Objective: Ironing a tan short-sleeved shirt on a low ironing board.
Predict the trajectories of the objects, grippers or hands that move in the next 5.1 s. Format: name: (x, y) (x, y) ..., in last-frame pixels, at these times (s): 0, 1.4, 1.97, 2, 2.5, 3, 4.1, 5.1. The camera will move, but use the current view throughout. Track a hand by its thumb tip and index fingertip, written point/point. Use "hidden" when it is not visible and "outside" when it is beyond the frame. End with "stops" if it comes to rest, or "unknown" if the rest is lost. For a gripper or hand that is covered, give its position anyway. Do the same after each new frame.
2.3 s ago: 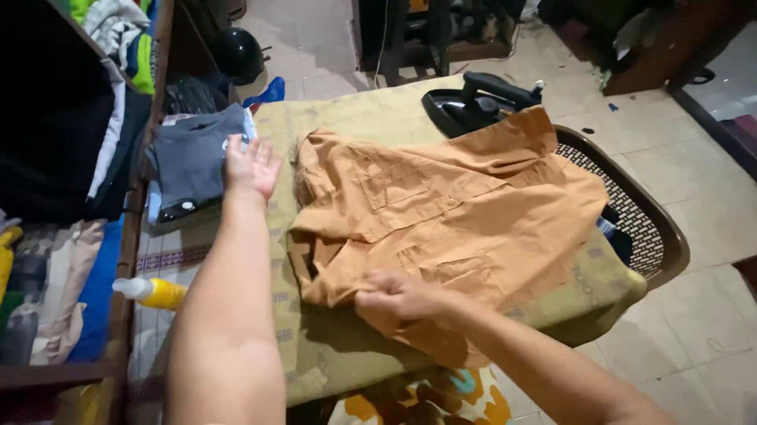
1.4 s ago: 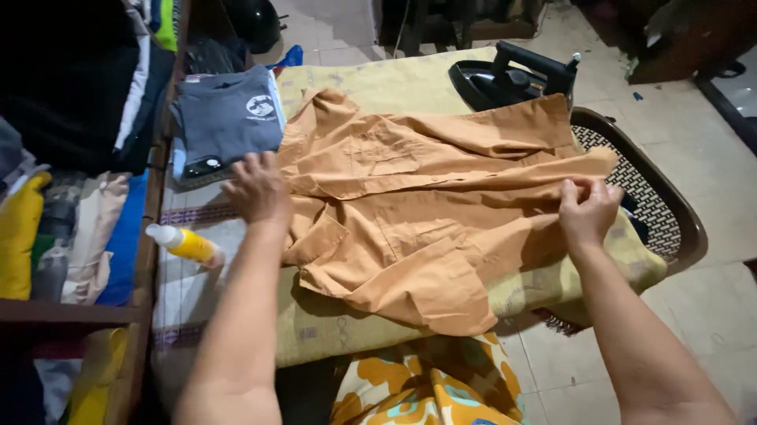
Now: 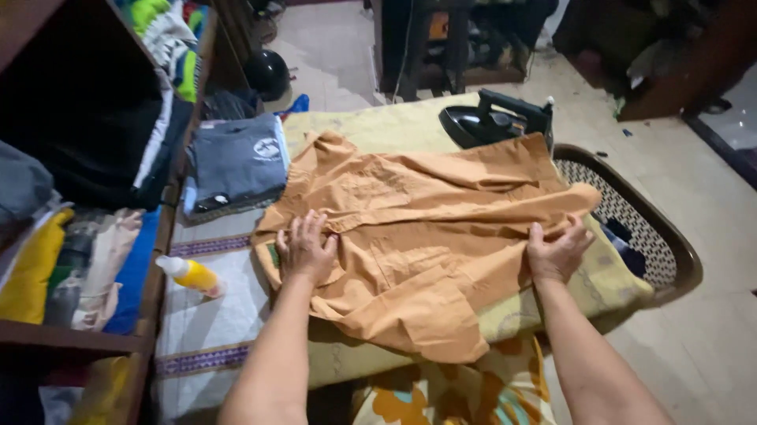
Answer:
tan short-sleeved shirt: (420, 230) (429, 231) (426, 229) (425, 230) (429, 233) (432, 243) (431, 261) (429, 253)
left hand: (335, 239)/(323, 215) (332, 237)/(323, 213) (334, 240)/(324, 216) (334, 241)/(324, 217) (349, 259)/(325, 237) (332, 264)/(303, 261) (357, 199)/(339, 182) (359, 199)/(344, 177)
right hand: (536, 226)/(568, 217) (554, 236)/(577, 217) (559, 241)/(576, 219) (559, 242)/(575, 220) (565, 244)/(579, 222) (575, 257)/(594, 235) (557, 165)/(568, 177) (492, 180)/(487, 169)

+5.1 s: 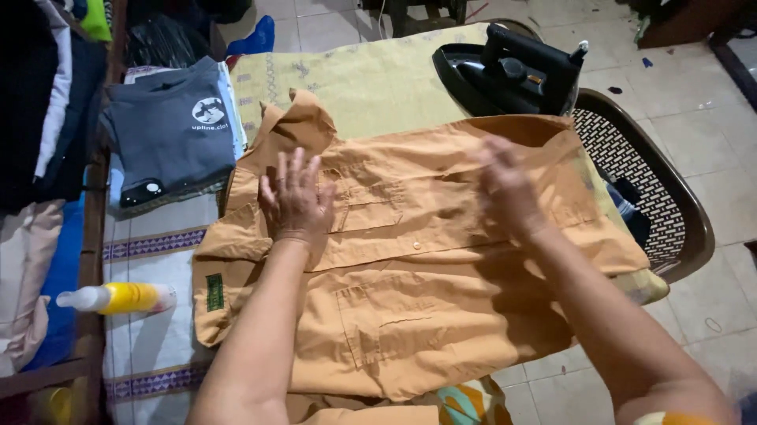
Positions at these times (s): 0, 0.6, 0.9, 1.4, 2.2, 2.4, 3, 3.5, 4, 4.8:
black clothes iron: (520, 73) (520, 73) (520, 73) (517, 71) (565, 108) (517, 193) (493, 171) (489, 168) (507, 168) (520, 175)
left hand: (331, 183)/(312, 156) (344, 192)/(322, 160) (339, 189)/(317, 160) (337, 188)/(318, 161) (343, 184)/(326, 157) (366, 155)/(356, 133) (387, 141)/(385, 135) (366, 142)/(366, 136) (359, 136)/(360, 130) (336, 191)/(319, 162)
right hand: (492, 166)/(488, 152) (496, 177)/(509, 147) (428, 196)/(429, 179) (497, 63)/(528, 26) (562, 61)/(579, 40) (495, 158)/(515, 144) (467, 156)/(491, 133) (463, 140)/(491, 127) (485, 129)/(519, 120) (501, 134)/(535, 126)

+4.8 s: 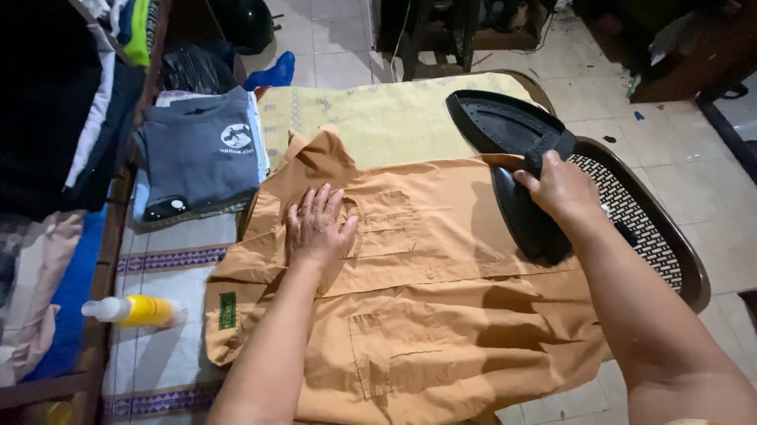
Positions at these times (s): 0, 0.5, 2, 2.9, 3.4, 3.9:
black clothes iron: (532, 213) (487, 206) (398, 230) (389, 202) (428, 200) (399, 229)
left hand: (354, 220)/(339, 192) (354, 219)/(339, 192) (350, 223)/(343, 204) (334, 216)/(330, 197) (312, 213)/(297, 191) (338, 228)/(331, 209)
right hand: (514, 173)/(546, 168) (465, 178)/(485, 162) (372, 196)/(397, 180) (371, 174)/(396, 159) (408, 177)/(433, 156) (388, 219)/(406, 193)

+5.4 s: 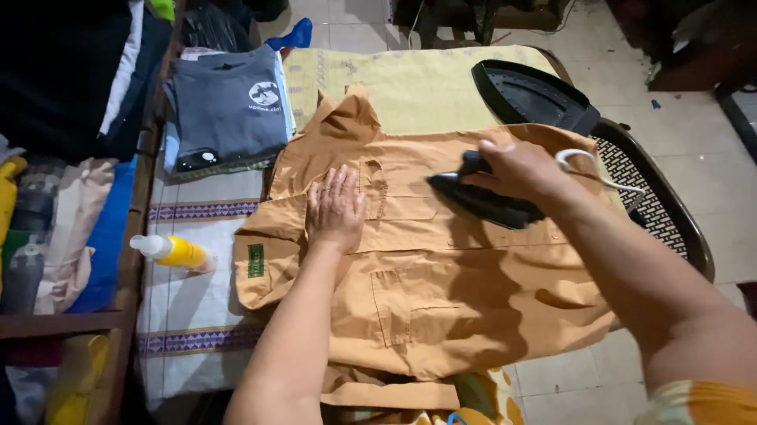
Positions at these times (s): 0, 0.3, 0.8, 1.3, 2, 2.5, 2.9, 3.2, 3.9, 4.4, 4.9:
black clothes iron: (487, 195) (491, 217) (475, 212) (401, 234) (386, 241) (380, 239) (384, 237) (382, 235) (384, 232) (433, 212) (410, 198)
left hand: (362, 198)/(352, 172) (359, 197)/(351, 174) (348, 197)/(343, 176) (303, 213)/(298, 192) (303, 208)/(282, 182) (308, 212)/(293, 184) (302, 209)/(287, 183) (300, 210)/(286, 183) (299, 211)/(287, 184) (305, 211)/(298, 187) (304, 212)/(295, 189)
right hand: (464, 185)/(479, 159) (480, 214)/(497, 189) (454, 210)/(475, 183) (384, 228)/(409, 198) (359, 220)/(380, 195) (351, 229)/(371, 200) (358, 224)/(376, 199) (357, 217)/(380, 193) (361, 217)/(383, 194) (407, 198)/(428, 173) (380, 177)/(402, 160)

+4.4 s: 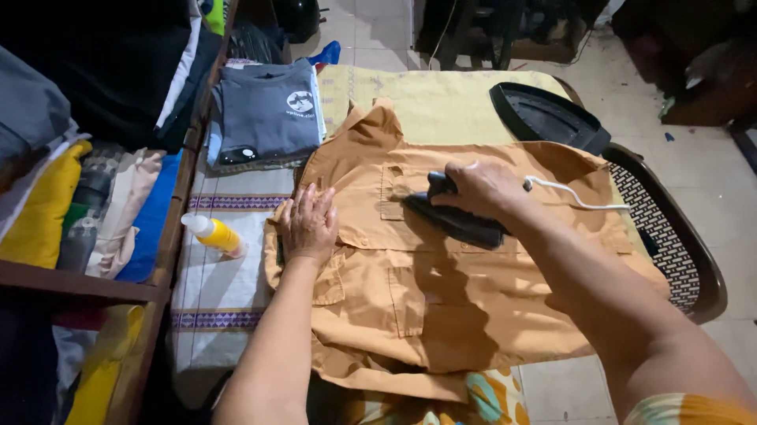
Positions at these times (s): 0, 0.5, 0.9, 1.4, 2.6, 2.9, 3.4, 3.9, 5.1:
black clothes iron: (455, 214) (434, 201) (441, 194) (456, 193) (515, 204) (514, 203) (521, 205) (508, 215) (530, 228)
right hand: (432, 199)/(452, 178) (408, 179)/(428, 165) (417, 184)/(435, 164) (437, 167)/(462, 156) (499, 171)/(530, 166) (492, 179)/(518, 165) (502, 179)/(520, 164) (487, 206)/(508, 188) (504, 210)/(529, 198)

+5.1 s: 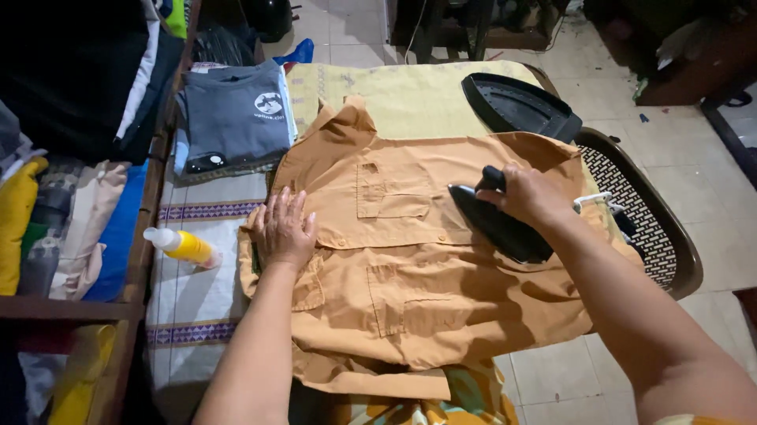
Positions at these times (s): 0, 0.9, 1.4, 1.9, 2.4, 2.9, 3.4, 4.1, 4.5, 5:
black clothes iron: (502, 220) (493, 175) (443, 164) (516, 178) (485, 176) (382, 174) (377, 174) (348, 173) (332, 173) (361, 173)
left hand: (313, 217)/(301, 192) (312, 217)/(301, 192) (312, 216)/(300, 191) (314, 216)/(303, 191) (309, 215)/(294, 191) (307, 213)/(286, 187) (280, 170)/(270, 168) (291, 195)/(262, 182) (290, 212)/(260, 201) (277, 205)/(266, 211)
right hand: (475, 203)/(500, 189) (476, 151)/(495, 143) (423, 145)/(444, 135) (495, 146)/(521, 141) (464, 156)/(490, 145) (354, 160)/(376, 144) (358, 166)/(372, 141) (327, 175)/(338, 146) (312, 176)/(325, 150) (330, 165)/(343, 141)

